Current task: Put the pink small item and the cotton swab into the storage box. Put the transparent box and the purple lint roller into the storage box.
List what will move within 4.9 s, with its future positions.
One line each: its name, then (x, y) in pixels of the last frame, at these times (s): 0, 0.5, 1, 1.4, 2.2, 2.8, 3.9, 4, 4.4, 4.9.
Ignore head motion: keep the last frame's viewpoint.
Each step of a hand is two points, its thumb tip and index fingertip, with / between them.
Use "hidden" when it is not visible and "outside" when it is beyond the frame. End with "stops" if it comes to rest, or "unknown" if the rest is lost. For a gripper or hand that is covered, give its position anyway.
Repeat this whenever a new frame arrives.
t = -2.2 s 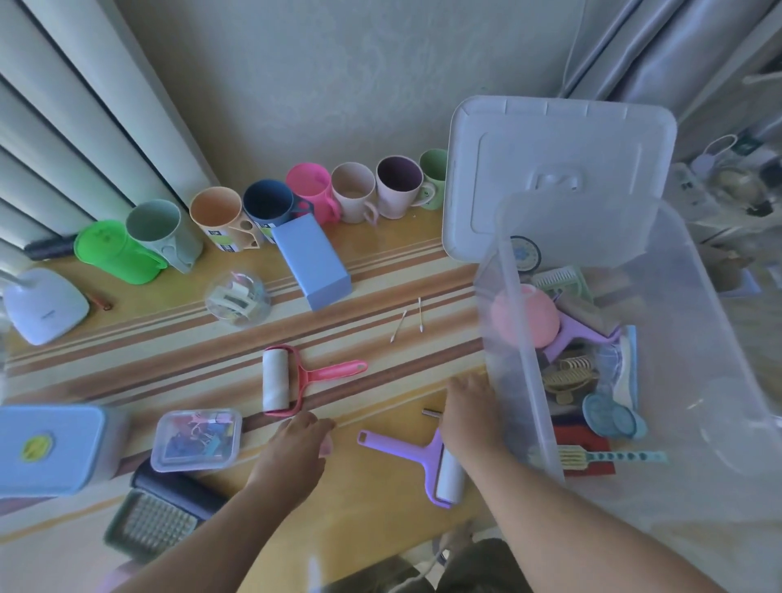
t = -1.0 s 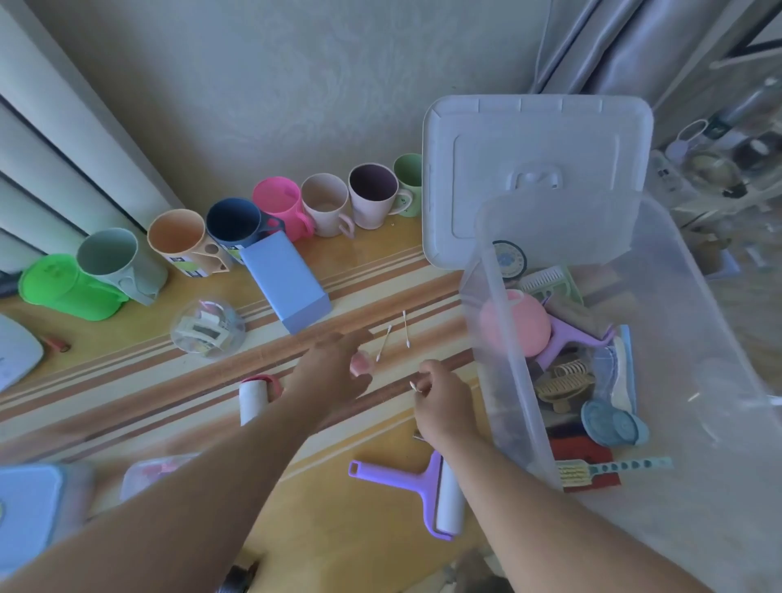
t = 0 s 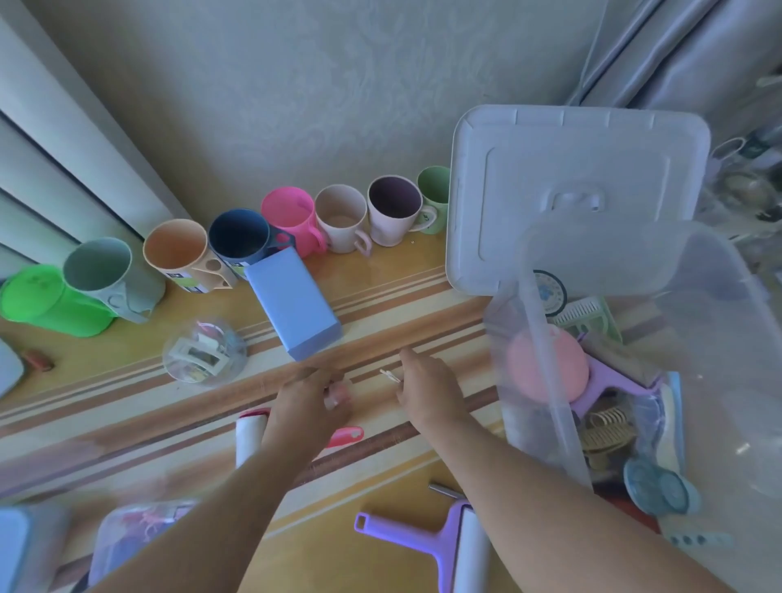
small pink bottle: (336, 394) (324, 414) (655, 518) (612, 522) (600, 529) stops
cotton swabs: (391, 377) (416, 397) (688, 498) hidden hidden hidden hidden hidden hidden hidden
metal nail clipper: (446, 490) (446, 490) (446, 490) (446, 490) (437, 479) (430, 471) (376, 464) (381, 454) (455, 391) (651, 438)
round clear container: (204, 352) (204, 352) (204, 352) (204, 352) (204, 352) (204, 352) (225, 344) (231, 349) (190, 399) (708, 394)
left hand: (345, 398)/(341, 374) (343, 440)/(333, 400) (655, 514)/(647, 489) (608, 528)/(593, 503) (311, 522)/(327, 495) (241, 560)/(263, 536) (241, 372)/(221, 298) (242, 381)/(231, 309) (216, 441)/(193, 358) (755, 477)/(734, 323)
right hand: (408, 380)/(407, 365) (425, 414)/(417, 383) (694, 492)/(670, 472) (642, 466)/(640, 451) (447, 491)/(425, 467) (447, 479)/(438, 471) (379, 467)/(364, 485) (386, 461)/(366, 455) (491, 401)/(459, 369) (682, 447)/(660, 439)

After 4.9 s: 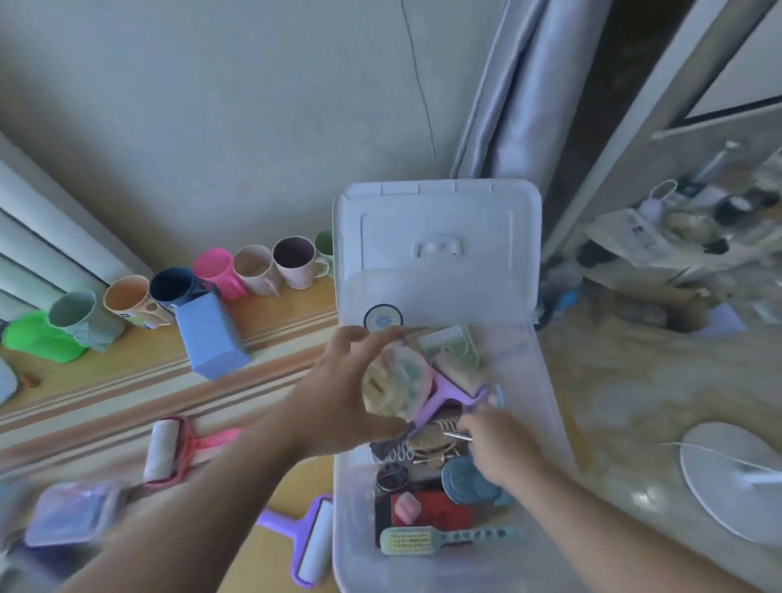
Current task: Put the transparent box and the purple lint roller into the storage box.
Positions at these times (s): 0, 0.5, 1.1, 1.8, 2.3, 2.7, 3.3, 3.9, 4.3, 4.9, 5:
round clear container: (396, 381) (413, 452) (402, 474) stops
clear box of binder clips: (73, 512) (73, 512) (73, 512) (73, 512) (87, 508) (83, 479) (309, 391) (427, 418) (432, 415) (433, 324) (433, 326)
purple lint roller: (302, 534) (302, 534) (302, 534) (302, 534) (258, 537) (199, 510) (434, 442) (475, 490) stops
left hand: (400, 433)/(402, 332) (420, 497)/(418, 412) (413, 429)/(407, 382) (113, 528)/(111, 466) (73, 542)/(71, 463) (78, 519)/(64, 453) (312, 444)/(297, 352) (429, 456)/(421, 383) (439, 449)/(422, 373) (379, 421)/(371, 360) (356, 439)/(351, 383)
right hand: (481, 442)/(468, 437) (472, 435)/(463, 412) (453, 424)/(433, 404) (211, 496)/(217, 460) (239, 520)/(239, 504) (176, 471)/(185, 463) (398, 391)/(386, 359) (457, 445)/(458, 372) (434, 456)/(427, 369) (455, 350)/(451, 315) (462, 348)/(449, 314)

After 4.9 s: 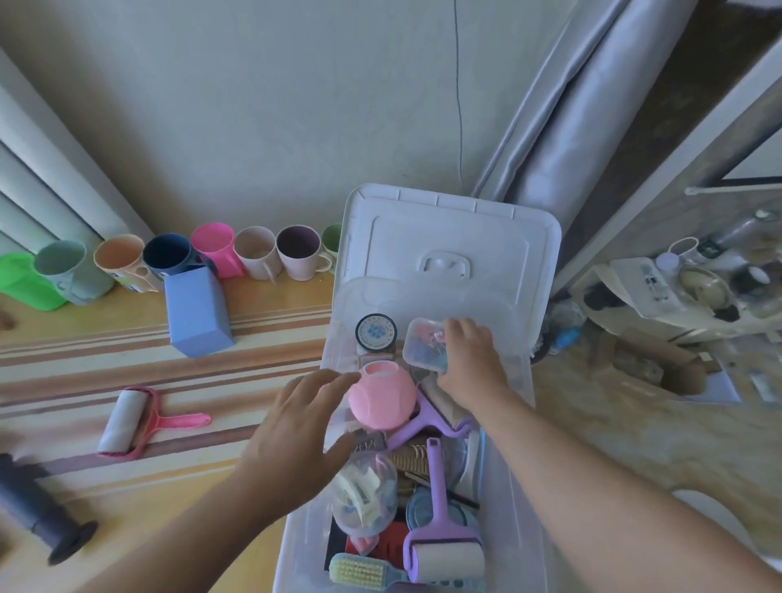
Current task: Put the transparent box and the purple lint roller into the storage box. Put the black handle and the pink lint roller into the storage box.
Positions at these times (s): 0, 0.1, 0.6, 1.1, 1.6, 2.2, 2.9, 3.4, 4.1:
clear box of binder clips: (428, 345) (428, 347) (433, 356) (430, 357) (436, 361) stops
pink lint roller: (142, 422) (142, 422) (142, 422) (142, 422) (142, 422) (131, 421) (227, 359) (388, 514) (361, 543)
black handle: (39, 509) (39, 509) (39, 509) (39, 509) (39, 509) (39, 509) (85, 464) (330, 397) (380, 439)
left hand: (351, 443)/(355, 376) (324, 456)/(329, 396) (368, 499)/(390, 458) (397, 511)/(406, 439) (216, 467)/(223, 424) (58, 546)/(45, 495) (117, 472)/(89, 467) (352, 431)/(330, 355) (402, 476)/(384, 423)
right hand: (446, 377)/(448, 339) (453, 375)/(447, 338) (456, 373)/(450, 334) (422, 385)/(439, 345) (412, 358)/(428, 328) (172, 456)/(152, 409) (261, 406)/(262, 381) (425, 535)/(420, 517) (417, 458)/(402, 462)

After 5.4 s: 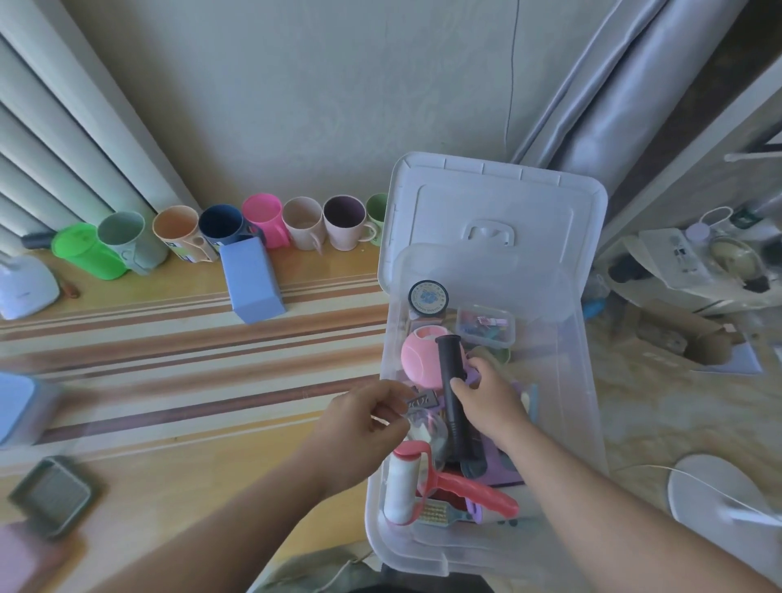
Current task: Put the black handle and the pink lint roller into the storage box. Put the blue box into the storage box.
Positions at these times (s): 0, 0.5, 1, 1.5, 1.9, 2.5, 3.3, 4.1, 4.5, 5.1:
black handle: (459, 403) (458, 453) stops
tall blue box: (252, 280) (252, 280) (240, 268) (215, 385) (222, 381) (265, 376) (518, 400) stops
blue-lidded food container with yellow valve: (20, 407) (20, 407) (20, 407) (4, 410) (126, 378) (239, 424) (440, 374) (460, 370) (431, 363) (432, 377)
left hand: (397, 423)/(413, 405) (187, 389)/(187, 359) (19, 437)/outside (2, 371)/outside (121, 373)/(56, 364) (223, 439)/(209, 424) (439, 382)/(439, 371) (452, 380)/(441, 334) (372, 393)/(380, 358) (406, 466)/(408, 409)
right hand: (453, 378)/(459, 367) (274, 327)/(272, 295) (229, 301)/(248, 255) (223, 426)/(214, 365) (224, 424)/(225, 359) (261, 422)/(282, 357) (494, 441)/(538, 388) (492, 382)/(488, 364) (458, 375)/(447, 362) (453, 401)/(471, 356)

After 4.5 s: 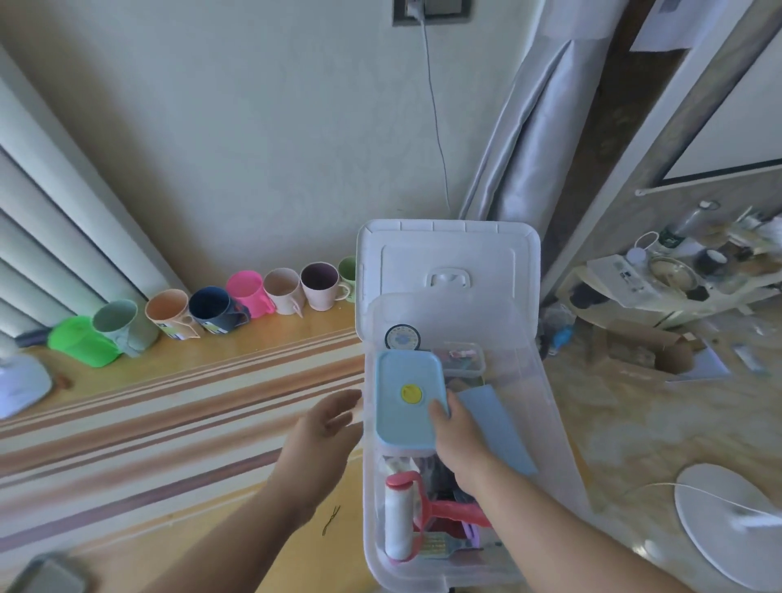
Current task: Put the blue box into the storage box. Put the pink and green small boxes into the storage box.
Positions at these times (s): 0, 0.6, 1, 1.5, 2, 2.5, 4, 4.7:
small pink box: outside outside outside outside outside outside (311, 371) (458, 352)
small green lattice box: (49, 576) (49, 576) (49, 576) (49, 576) (49, 576) outside (435, 439) (467, 530)
left hand: (357, 425)/(360, 392) (396, 489)/(392, 438) (407, 485)/(398, 433) (372, 473)/(365, 424) outside outside (316, 427)/(288, 335) (472, 395)/(441, 324)
right hand: (433, 402)/(423, 392) (433, 427)/(443, 383) (408, 451)/(412, 392) (416, 426)/(412, 392) (149, 517)/(129, 500) outside/(72, 591) (447, 478)/(448, 400) (485, 551)/(473, 481)

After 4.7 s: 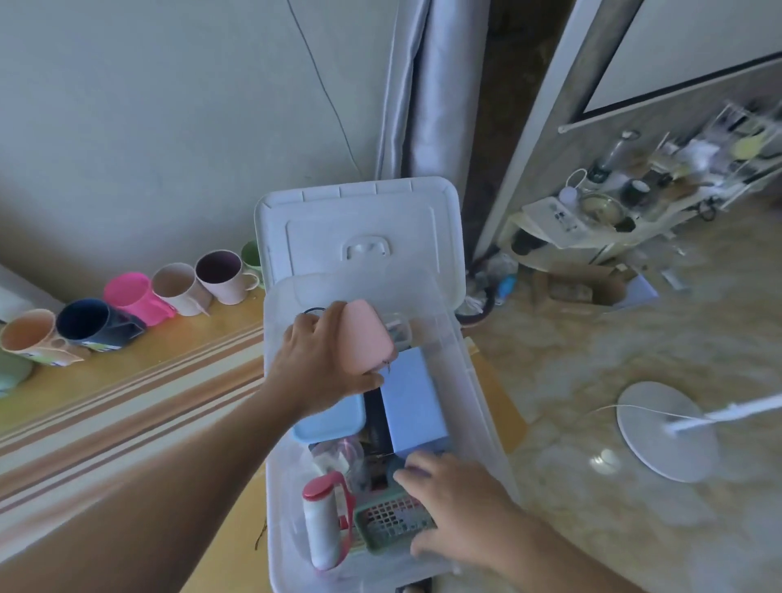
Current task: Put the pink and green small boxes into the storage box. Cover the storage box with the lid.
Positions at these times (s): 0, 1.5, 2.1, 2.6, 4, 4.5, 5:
small pink box: (363, 336) (396, 330) (396, 330) (396, 330) (396, 330) (396, 330) hidden
thin dark hairpin: (260, 537) (260, 537) (252, 534) (250, 388) hidden hidden hidden
white storage box lid: (363, 249) (363, 249) (363, 249) (363, 249) (371, 263) (376, 267) (413, 307)
left hand: (379, 382)/(341, 307) (251, 525)/(248, 510) (228, 539)/(244, 519) (252, 396)/(252, 392) (354, 435)/(359, 394) (345, 440)/(341, 423) (280, 404)/(303, 384)
right hand: (410, 543)/(397, 470) (323, 494)/(327, 449) (343, 493)/(361, 454) (362, 478)/(377, 441) (403, 217)/(408, 174) (392, 214)/(394, 193) (408, 444)/(376, 414)

